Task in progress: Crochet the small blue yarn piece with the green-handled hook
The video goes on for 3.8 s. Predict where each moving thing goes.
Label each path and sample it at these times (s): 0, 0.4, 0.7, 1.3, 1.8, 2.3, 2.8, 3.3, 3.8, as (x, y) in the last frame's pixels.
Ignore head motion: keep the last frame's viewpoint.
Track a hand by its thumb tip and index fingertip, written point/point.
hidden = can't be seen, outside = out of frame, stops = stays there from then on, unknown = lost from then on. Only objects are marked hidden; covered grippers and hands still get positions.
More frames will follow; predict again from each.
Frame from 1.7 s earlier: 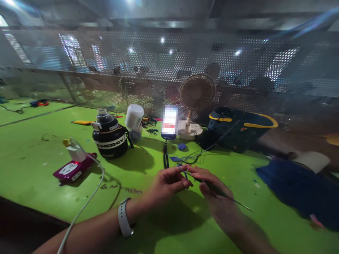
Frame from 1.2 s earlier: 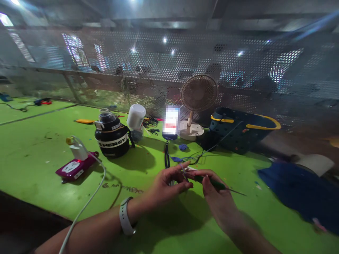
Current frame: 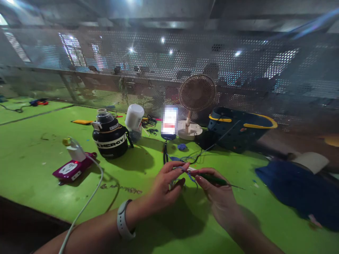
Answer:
green-handled crochet hook: (212, 179) (209, 179) (211, 181) (211, 182) (210, 183) (212, 186) (202, 191) (204, 191) (210, 196)
small blue crocheted yarn piece: (193, 179) (191, 178) (191, 178) (191, 178) (189, 176) (188, 179) (186, 175) (185, 177) (185, 184)
left hand: (183, 181)/(192, 164) (181, 185)/(191, 160) (183, 187)/(193, 164) (190, 181)/(187, 159) (189, 183)/(184, 158) (190, 181)/(187, 162) (188, 177)/(182, 158) (188, 179)/(182, 156) (184, 183)/(188, 163)
right hand: (195, 177)/(200, 172) (194, 178)/(199, 172) (195, 179)/(201, 174) (194, 178)/(198, 175) (192, 178)/(193, 174) (194, 179)/(193, 174) (189, 183)/(185, 176) (193, 187)/(186, 181) (195, 187)/(190, 183)

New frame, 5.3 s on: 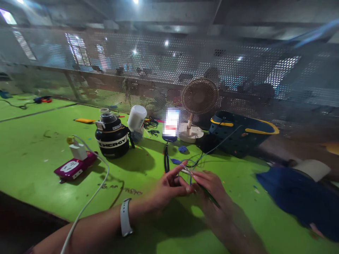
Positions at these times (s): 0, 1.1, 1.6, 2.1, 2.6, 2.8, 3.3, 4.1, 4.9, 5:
green-handled crochet hook: (208, 195) (215, 186) (217, 193) (207, 200) (221, 197) (225, 187) (215, 190) (224, 187) (217, 192) (216, 192)
small blue crocheted yarn piece: (191, 183) (190, 186) (186, 179) (189, 185) (182, 185) (179, 185) (188, 185) (181, 187) (188, 181) (187, 181)
left hand: (193, 191)/(188, 163) (193, 197)/(195, 172) (191, 182)/(191, 170) (192, 185)/(188, 163) (184, 180)/(188, 166) (183, 178)/(188, 165) (191, 183)/(188, 163) (183, 180)/(189, 169) (193, 190)/(193, 169) (192, 187)/(191, 169)
right hand: (195, 186)/(192, 179) (201, 180)/(199, 177) (197, 187)/(193, 184) (193, 191)/(189, 183) (201, 190)/(198, 184) (208, 182)/(205, 179) (196, 183)/(194, 177) (206, 183)/(204, 179) (198, 187)/(195, 182) (197, 188)/(194, 184)

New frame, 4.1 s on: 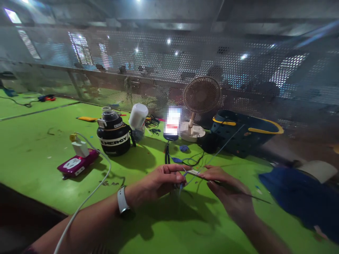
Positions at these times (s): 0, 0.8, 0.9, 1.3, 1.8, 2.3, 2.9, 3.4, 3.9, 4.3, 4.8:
green-handled crochet hook: (225, 186) (218, 191) (217, 191) (216, 196) (208, 187) (208, 186) (208, 185) (202, 195) (218, 186) (211, 177) (212, 186)
small blue crocheted yarn piece: (181, 186) (189, 180) (187, 180) (186, 179) (188, 179) (184, 178) (185, 177) (185, 178) (176, 183) (179, 181) (181, 180)
left hand: (184, 179)/(190, 168) (194, 189)/(194, 168) (192, 186)/(192, 167) (191, 181)/(189, 165) (193, 180)/(193, 169) (187, 176)/(184, 161) (187, 178)/(186, 163) (187, 181)/(188, 170) (182, 177)/(187, 168) (184, 181)/(189, 168) (186, 180)/(189, 164)
right hand: (207, 182)/(205, 178) (198, 185)/(196, 180) (197, 186)/(194, 182) (196, 185)/(192, 180) (194, 181)/(188, 175) (193, 179)/(187, 175) (194, 178)/(187, 173) (189, 187)/(182, 177) (200, 181)/(197, 177) (201, 174)/(197, 175) (196, 180)/(194, 175)

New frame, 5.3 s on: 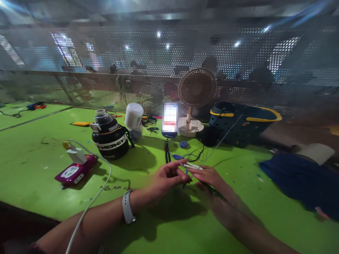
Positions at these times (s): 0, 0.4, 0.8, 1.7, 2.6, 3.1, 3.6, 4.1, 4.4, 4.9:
green-handled crochet hook: (212, 190) (218, 183) (217, 179) (208, 174) (214, 178) (214, 178) (212, 178) (212, 180) (205, 175) (198, 164)
small blue crocheted yarn piece: (186, 176) (181, 180) (178, 181) (186, 174) (184, 181) (187, 179) (187, 176) (182, 172) (182, 174) (176, 172)
left hand: (189, 178)/(189, 161) (186, 174)/(187, 159) (184, 172)/(188, 161) (189, 179)/(190, 165) (188, 176)/(191, 166) (190, 183)/(191, 165) (191, 184)/(192, 166) (187, 175)/(188, 166) (185, 172)/(186, 163) (180, 163)/(179, 156)
right hand: (197, 184)/(192, 178) (201, 177)/(200, 172) (201, 174)/(199, 171) (202, 169)/(197, 169) (196, 174)/(194, 172) (197, 173)/(194, 172) (195, 174)/(193, 172) (195, 174)/(191, 174) (193, 177)/(191, 165) (188, 182)/(185, 184)

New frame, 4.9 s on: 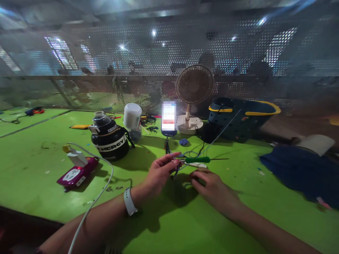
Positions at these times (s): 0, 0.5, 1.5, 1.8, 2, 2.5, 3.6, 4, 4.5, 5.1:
green-handled crochet hook: (198, 160) (208, 177) (207, 182) (211, 185) (215, 182) (224, 175) (221, 178) stops
small blue crocheted yarn piece: (177, 169) (184, 173) (189, 173) (191, 176) (187, 184) (177, 180) (188, 176) (185, 171) stops
left hand: (180, 161)/(179, 153) (186, 170)/(187, 159) (192, 177)/(186, 155) (191, 180)/(191, 162) (187, 181)/(192, 162) (179, 175)/(189, 162) (188, 181)/(192, 169) (189, 174)/(190, 161) (186, 170)/(190, 163) (186, 171)/(188, 161)
right hand: (189, 179)/(186, 181) (194, 177)/(191, 169) (194, 175)/(188, 168) (195, 177)/(189, 169) (198, 177)/(194, 172) (204, 173)/(199, 170) (202, 173)/(198, 168) (201, 173)/(196, 169) (204, 171)/(200, 168) (203, 172)/(199, 168)

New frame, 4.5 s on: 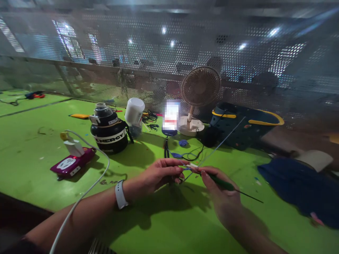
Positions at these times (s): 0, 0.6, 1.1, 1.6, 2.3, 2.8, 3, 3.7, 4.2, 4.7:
green-handled crochet hook: (222, 183) (220, 184) (221, 185) (222, 184) (224, 184) (225, 182) (223, 182) (223, 182) (206, 208) (208, 213)
right hand: (202, 174)/(199, 170) (202, 175)/(198, 171) (201, 175)/(197, 172) (203, 175)/(198, 171) (205, 176)/(200, 173) (205, 175)/(200, 173) (204, 175)/(199, 174) (203, 175)/(197, 174) (199, 190)/(186, 179) (196, 189)/(186, 181)

